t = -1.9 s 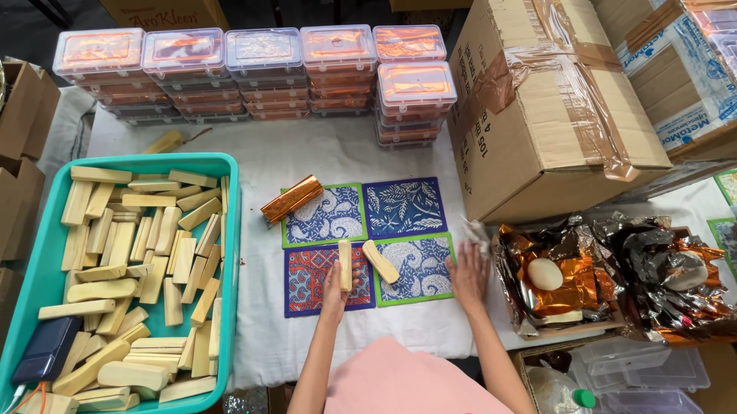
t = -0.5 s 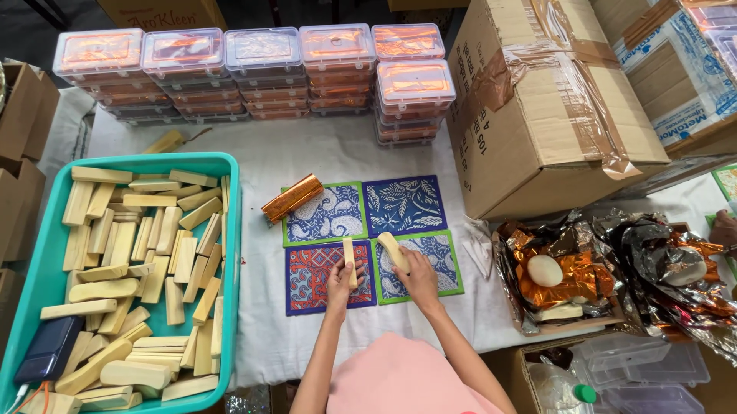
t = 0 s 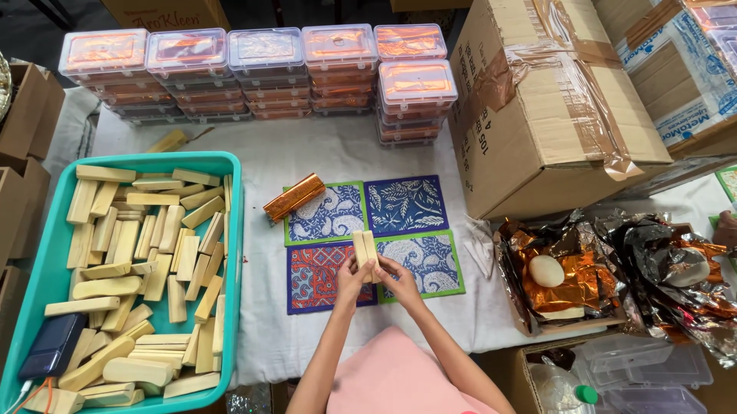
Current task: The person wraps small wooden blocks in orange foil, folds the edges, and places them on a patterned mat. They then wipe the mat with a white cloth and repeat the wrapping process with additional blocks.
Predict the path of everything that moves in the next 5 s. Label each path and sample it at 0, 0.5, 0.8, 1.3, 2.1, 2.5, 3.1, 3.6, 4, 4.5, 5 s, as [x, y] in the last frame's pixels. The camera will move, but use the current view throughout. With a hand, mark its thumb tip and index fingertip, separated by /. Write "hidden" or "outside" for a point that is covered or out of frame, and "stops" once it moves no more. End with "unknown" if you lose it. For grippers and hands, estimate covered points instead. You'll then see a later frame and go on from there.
pale wooden block: [360, 255] [370, 253] [365, 250] [361, 253] [370, 245] stops
orange foil sheet: [565, 279] [565, 279] [565, 279] [565, 279] [565, 279] [565, 279] [565, 279] [565, 279] [565, 279] [570, 272] [546, 276]
round white stone: [546, 271] [546, 271] [546, 271] [546, 271] [546, 271] [546, 271] [546, 271] [546, 271] [545, 264] [539, 264] [571, 263]
left hand: [369, 259]/[365, 252] [364, 268]/[364, 241] [360, 271]/[352, 244] [354, 270]/[350, 244] [356, 263]/[353, 239] [354, 262]/[352, 238] [357, 261]/[355, 237] [349, 276]/[322, 250] [331, 283]/[318, 267] [331, 283]/[323, 270] [349, 263]/[345, 255]
right hand: [377, 270]/[377, 253] [398, 266]/[398, 256] [389, 259]/[391, 234] [383, 258]/[375, 236] [388, 256]/[381, 233] [388, 257]/[381, 234] [391, 257]/[384, 235] [409, 289]/[420, 259] [542, 266]/[550, 256] [531, 276]/[543, 247] [555, 260]/[575, 245]

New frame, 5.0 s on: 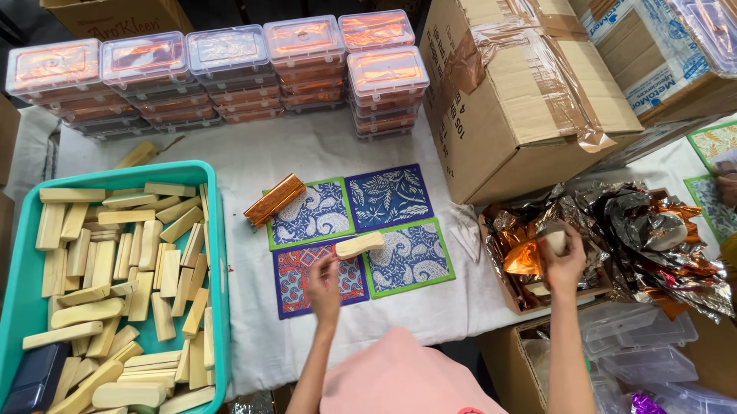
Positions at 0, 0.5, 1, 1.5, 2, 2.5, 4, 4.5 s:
pale wooden block: [359, 243] [359, 243] [359, 243] [368, 244] [377, 245] [386, 247] [407, 239] [346, 236]
pale wooden block: [360, 247] [360, 247] [360, 247] [369, 249] [377, 250] [385, 251] [403, 244] [339, 241]
orange foil sheet: [530, 258] [472, 271] [472, 266] [373, 229] [317, 234] [330, 226] [326, 231] [358, 215]
round white stone: [554, 241] [490, 243] [530, 242] [529, 249] stops
left hand: [334, 264]/[330, 256] [435, 255]/[432, 241] [424, 271]/[403, 246] [334, 225]/[315, 204] [348, 251]/[342, 222] [354, 233]/[361, 210] [360, 273]/[342, 243] [376, 276]/[370, 245]
right hand: [538, 240]/[556, 223] [477, 252]/[492, 225] [522, 246]/[537, 228] [524, 227]/[541, 214] [362, 261]/[360, 229] [398, 261]/[392, 239] [407, 256]/[414, 233] [347, 254]/[349, 222]

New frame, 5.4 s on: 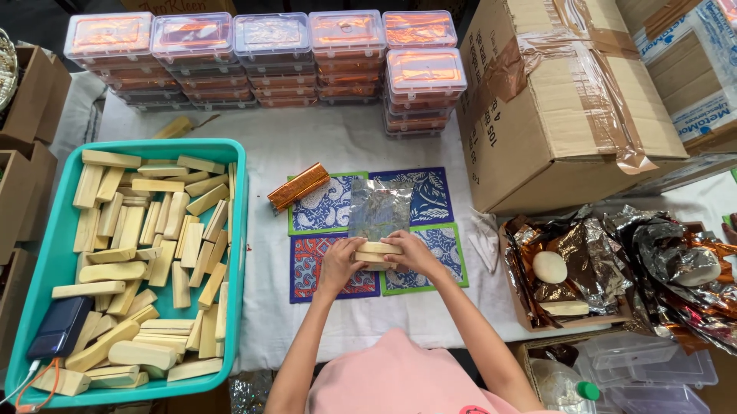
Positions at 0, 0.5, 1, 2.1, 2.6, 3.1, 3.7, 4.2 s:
left hand: [365, 265]/[365, 240] [365, 264]/[346, 223] [372, 268]/[360, 232] [372, 263]/[365, 238] [376, 272]/[370, 259] [370, 266]/[366, 260] [372, 262]/[372, 245] [372, 262]/[372, 246]
right hand: [384, 260]/[380, 238] [391, 264]/[390, 238] [397, 263]/[392, 230] [401, 259]/[397, 232] [393, 267]/[400, 224] [394, 270]/[390, 230] [395, 266]/[391, 230] [398, 265]/[397, 244]

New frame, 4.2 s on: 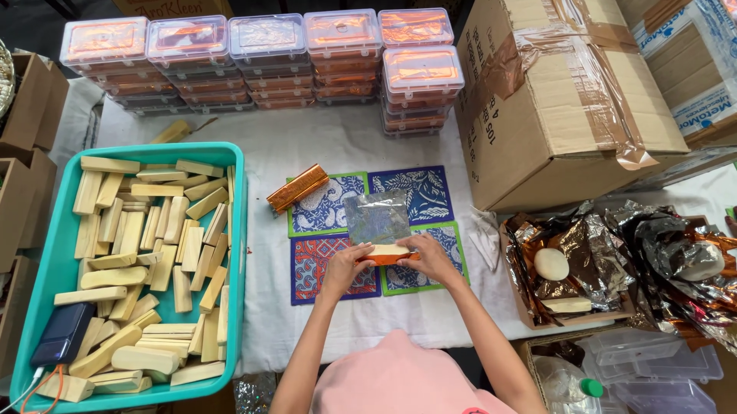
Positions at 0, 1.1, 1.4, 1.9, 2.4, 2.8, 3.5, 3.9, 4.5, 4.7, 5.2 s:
orange foil sheet: [379, 225] [381, 229] [380, 230] [378, 230] [377, 233] [379, 235] [379, 235] [378, 238] stops
left hand: [372, 262]/[372, 246] [387, 257]/[379, 241] [382, 267]/[383, 248] [381, 265]/[381, 249] [374, 268]/[380, 242] [371, 260]/[378, 234] [371, 261]/[376, 234] [380, 252]/[370, 227] [368, 229]/[362, 221] [373, 237]/[369, 232] [373, 241]/[372, 220]
right hand: [399, 266]/[397, 244] [396, 255]/[398, 249] [397, 254]/[397, 248] [389, 264]/[392, 246] [393, 268]/[389, 239] [395, 259]/[388, 233] [395, 258]/[388, 235] [395, 259]/[389, 225] [398, 258]/[393, 226] [397, 258]/[394, 225] [392, 250]/[403, 204]

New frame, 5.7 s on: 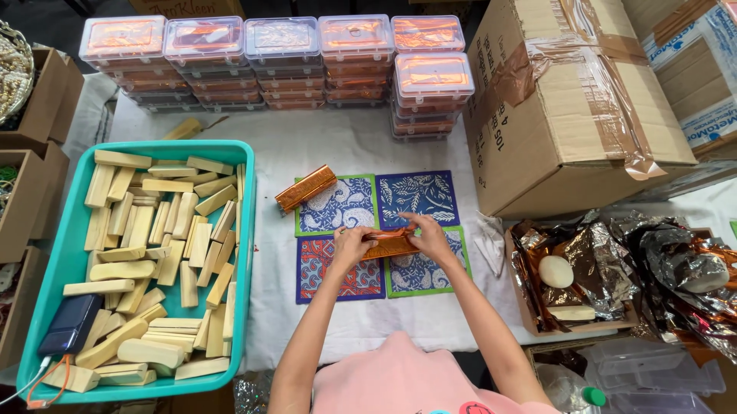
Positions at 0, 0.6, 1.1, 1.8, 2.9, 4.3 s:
orange foil sheet: [389, 244] [394, 245] [391, 244] [386, 253] [391, 249] [327, 202]
left hand: [378, 243]/[380, 230] [382, 264]/[379, 242] [377, 256]/[378, 245] [376, 249]/[376, 248] [375, 263]/[374, 243] [311, 210]/[308, 202]
right hand: [411, 237]/[398, 214] [410, 243]/[403, 232] [405, 252]/[400, 241] [403, 248]/[399, 239] [409, 239]/[418, 213] [419, 245]/[423, 233]

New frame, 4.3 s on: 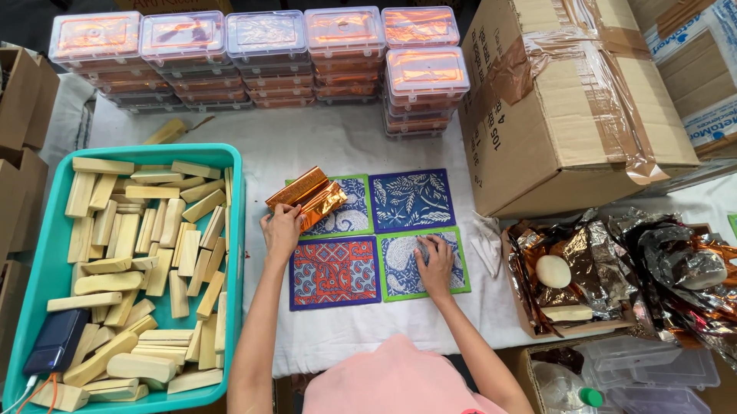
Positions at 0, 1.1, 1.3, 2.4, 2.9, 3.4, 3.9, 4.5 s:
white cloth: [486, 250] [486, 250] [486, 250] [486, 246] [465, 241] [410, 254] [394, 265] [393, 267]
left hand: [303, 215]/[299, 207] [315, 231]/[313, 220] [317, 231]/[313, 220] [384, 280]/[375, 256] [384, 280]/[375, 255] [393, 269]/[382, 249] [387, 323]/[385, 302] [355, 282]/[350, 272]
right hand: [415, 251]/[419, 238] [416, 250]/[420, 238] [416, 251]/[420, 238] [470, 263]/[474, 252] [461, 257]/[459, 247] [444, 249]/[448, 232] [407, 307]/[407, 289] [424, 236]/[426, 222]

